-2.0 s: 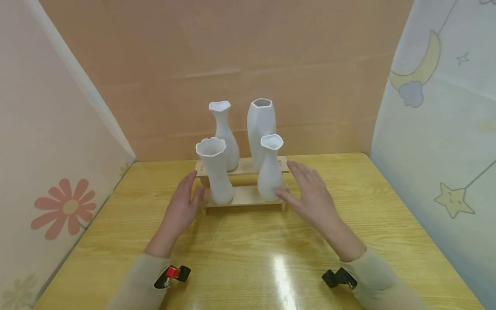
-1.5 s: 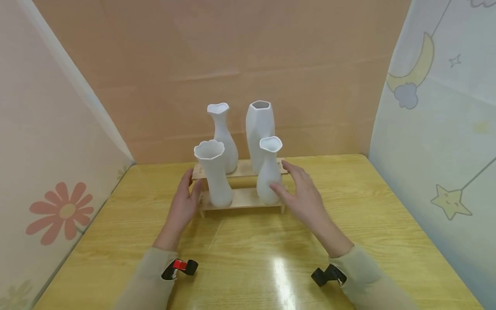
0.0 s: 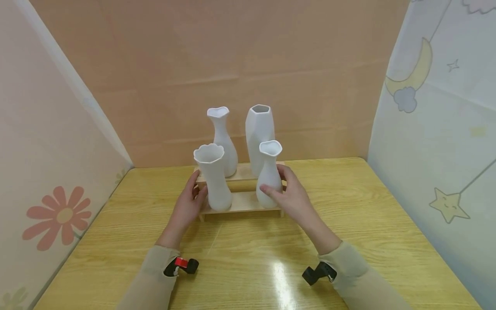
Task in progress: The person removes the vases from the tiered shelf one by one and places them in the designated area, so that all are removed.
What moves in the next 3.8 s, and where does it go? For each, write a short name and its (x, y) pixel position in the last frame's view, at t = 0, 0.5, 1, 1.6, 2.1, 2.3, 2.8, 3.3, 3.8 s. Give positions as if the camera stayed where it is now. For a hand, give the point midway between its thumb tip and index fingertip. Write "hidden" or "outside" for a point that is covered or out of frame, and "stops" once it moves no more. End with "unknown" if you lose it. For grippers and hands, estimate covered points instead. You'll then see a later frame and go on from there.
small white narrow-necked vase: (270, 176) (270, 176) (272, 174) (285, 166) (297, 163) (303, 161) (317, 161) (322, 162) (322, 164)
right hand: (270, 176) (270, 176) (273, 174) (286, 166) (299, 163) (305, 162) (320, 160) (327, 159) (326, 161)

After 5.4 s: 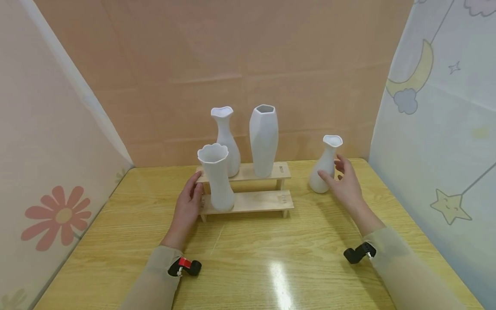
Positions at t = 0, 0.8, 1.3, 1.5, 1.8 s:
right hand: (336, 162) (344, 164) (311, 161) (299, 156) (284, 147)

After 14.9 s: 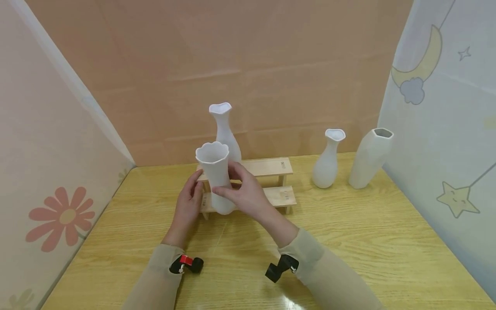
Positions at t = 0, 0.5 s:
white wide-mouthed scalloped vase: (218, 177) (231, 176)
right hand: (218, 176) (231, 176)

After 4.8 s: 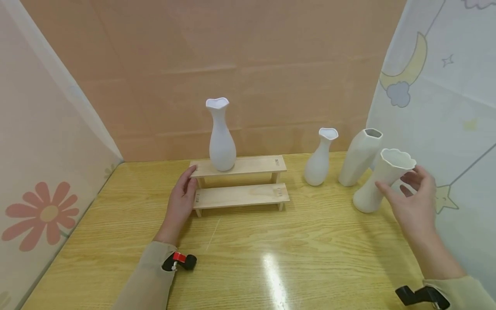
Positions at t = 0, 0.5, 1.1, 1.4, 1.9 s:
right hand: (404, 172) (409, 161) (385, 148) (346, 144) (289, 139)

